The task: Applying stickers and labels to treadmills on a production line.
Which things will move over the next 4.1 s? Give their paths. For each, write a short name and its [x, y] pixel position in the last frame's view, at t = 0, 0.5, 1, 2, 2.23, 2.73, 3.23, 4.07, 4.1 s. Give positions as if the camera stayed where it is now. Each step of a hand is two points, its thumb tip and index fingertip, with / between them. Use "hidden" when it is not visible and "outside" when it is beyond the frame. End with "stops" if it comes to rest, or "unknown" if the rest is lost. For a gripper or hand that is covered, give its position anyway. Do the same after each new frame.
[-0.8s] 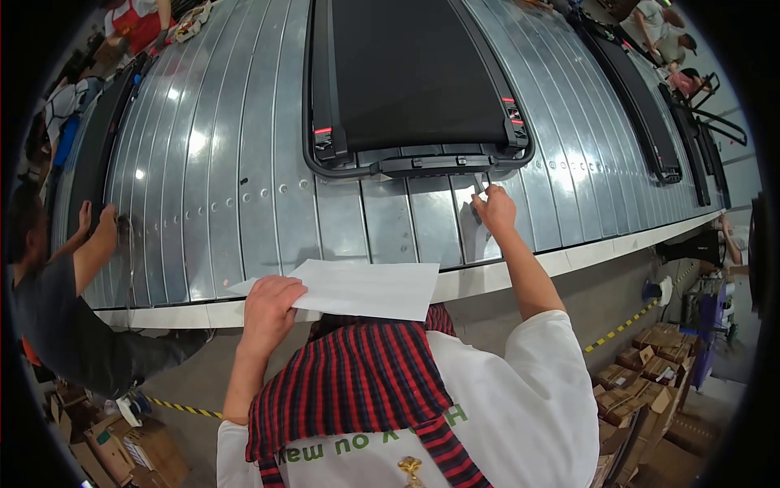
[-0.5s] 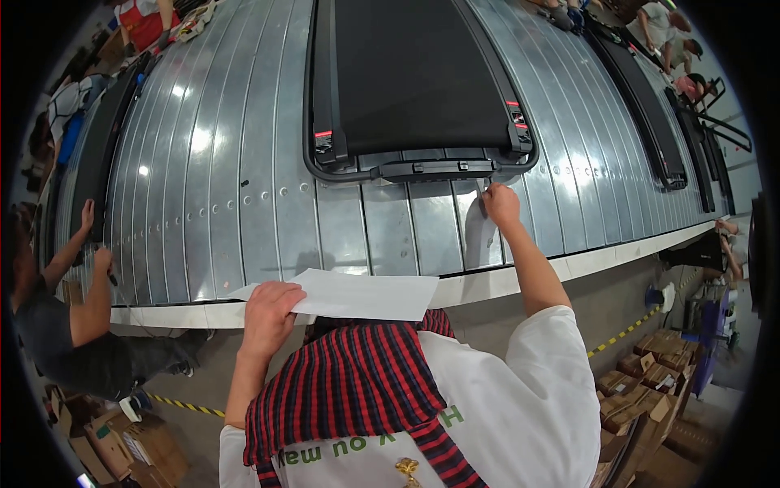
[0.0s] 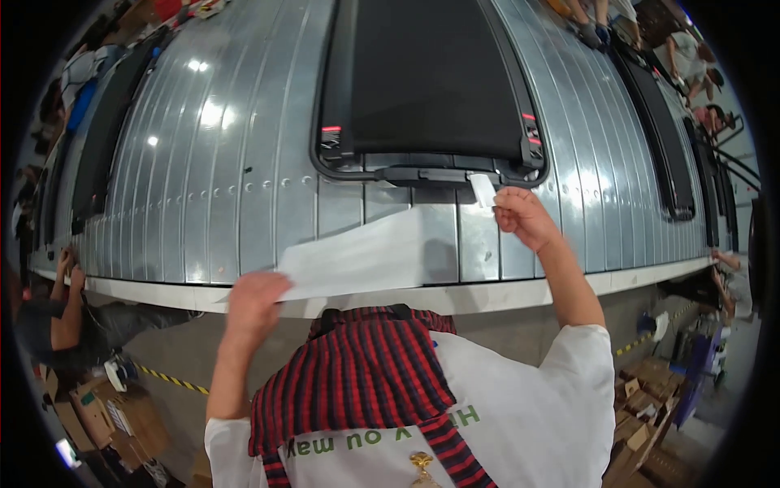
white backing sheet of red and black warning stickers: [339, 262] [322, 236] [273, 225] [354, 272] [340, 222] [317, 195] [319, 183] stops
small QR code sticker: [483, 190] [333, 189] [294, 213] [309, 210] [354, 146] [347, 120] stops
left hand: [278, 299]/[287, 287] [301, 250]/[307, 233] [271, 228]/[269, 219] [291, 236]/[302, 231] [283, 217]/[288, 211] [303, 177]/[303, 178] [308, 162]/[308, 164] [314, 154]/[315, 155] [314, 154]/[315, 154]
right hand: [499, 200]/[502, 208] [359, 199]/[368, 213] [313, 223]/[319, 236] [322, 218]/[326, 214] [360, 157]/[361, 162] [356, 122]/[359, 127] stops

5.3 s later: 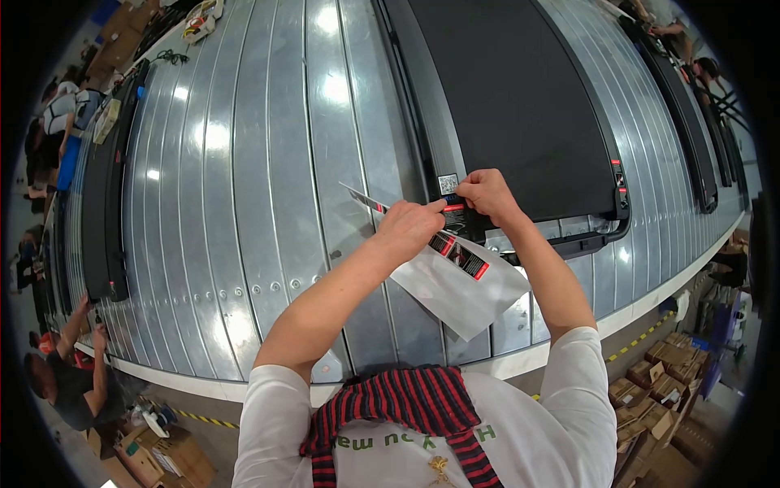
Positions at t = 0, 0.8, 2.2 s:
white backing sheet of red and black warning stickers: [441, 262] [338, 290] [195, 469]
left hand: [428, 229]/[427, 229] [306, 348]/[305, 326] [194, 478]/[195, 463]
right hand: [458, 189]/[461, 194] [437, 196]/[440, 165] [199, 465]/[190, 460]

